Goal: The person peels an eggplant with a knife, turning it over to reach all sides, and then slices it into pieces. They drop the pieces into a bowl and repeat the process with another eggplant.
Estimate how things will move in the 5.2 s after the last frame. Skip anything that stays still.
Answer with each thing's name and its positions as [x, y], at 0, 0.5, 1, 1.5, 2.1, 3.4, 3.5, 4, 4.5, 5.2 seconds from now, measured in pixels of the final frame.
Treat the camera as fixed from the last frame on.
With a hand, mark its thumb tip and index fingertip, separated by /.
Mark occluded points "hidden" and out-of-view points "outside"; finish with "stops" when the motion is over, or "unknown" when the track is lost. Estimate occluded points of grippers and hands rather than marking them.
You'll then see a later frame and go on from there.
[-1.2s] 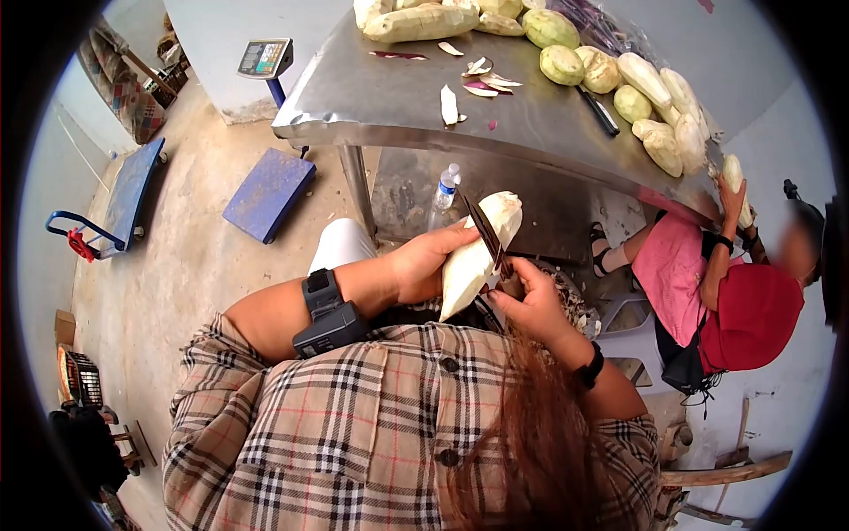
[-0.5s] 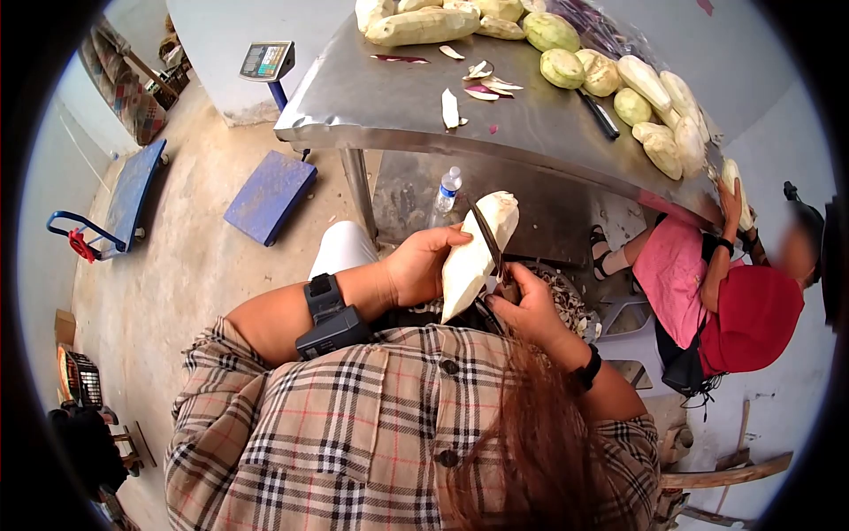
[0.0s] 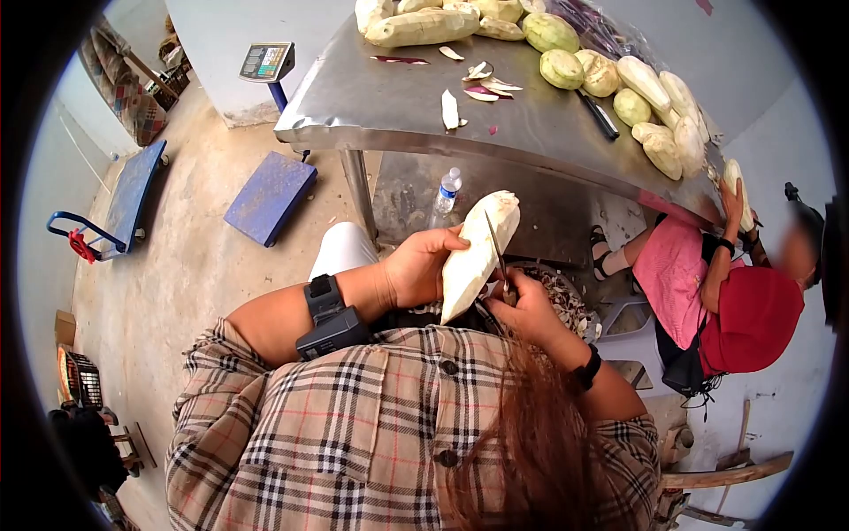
peeled eggplant: [478, 254] [462, 249] [454, 251] [454, 250] [453, 250] [432, 225] [429, 223] [429, 221] [437, 228] [441, 235]
dark-bladed knife: [500, 259] [484, 269] [479, 278] [479, 279] [478, 278] [483, 280] [485, 266] [528, 259] [491, 248] [484, 250]
left hand: [467, 242]/[496, 233] [458, 230]/[483, 241] [453, 227]/[474, 238] [452, 227]/[471, 239] [451, 228]/[470, 240] [415, 207]/[447, 217] [412, 203]/[445, 214] [413, 200]/[446, 210] [424, 207]/[454, 222] [430, 214]/[458, 232]
right hand: [487, 302]/[489, 279] [482, 309]/[480, 290] [479, 312]/[475, 296] [479, 312]/[474, 296] [479, 312]/[475, 296] [503, 314]/[495, 293] [514, 303]/[508, 280] [532, 277]/[529, 258] [511, 291]/[518, 259] [499, 295]/[507, 268]

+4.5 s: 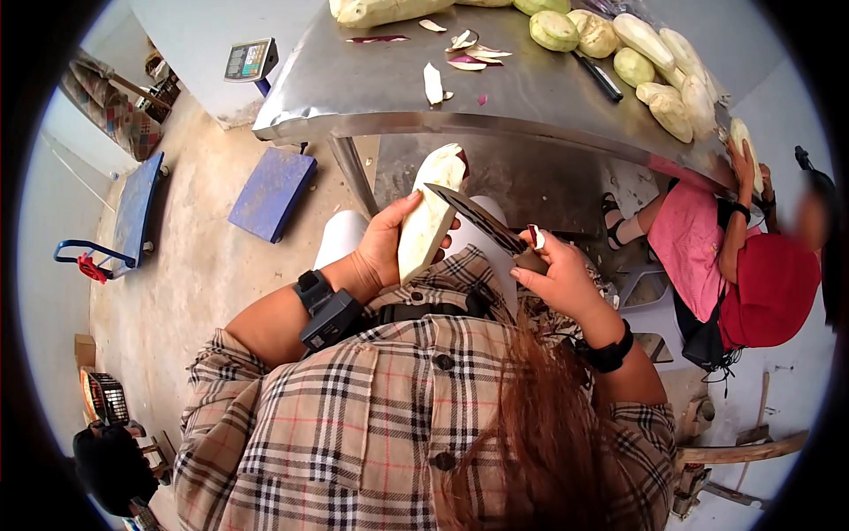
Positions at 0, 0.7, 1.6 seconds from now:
left hand: [414, 190]/[449, 203] [421, 196]/[455, 213] [428, 206]/[451, 223]

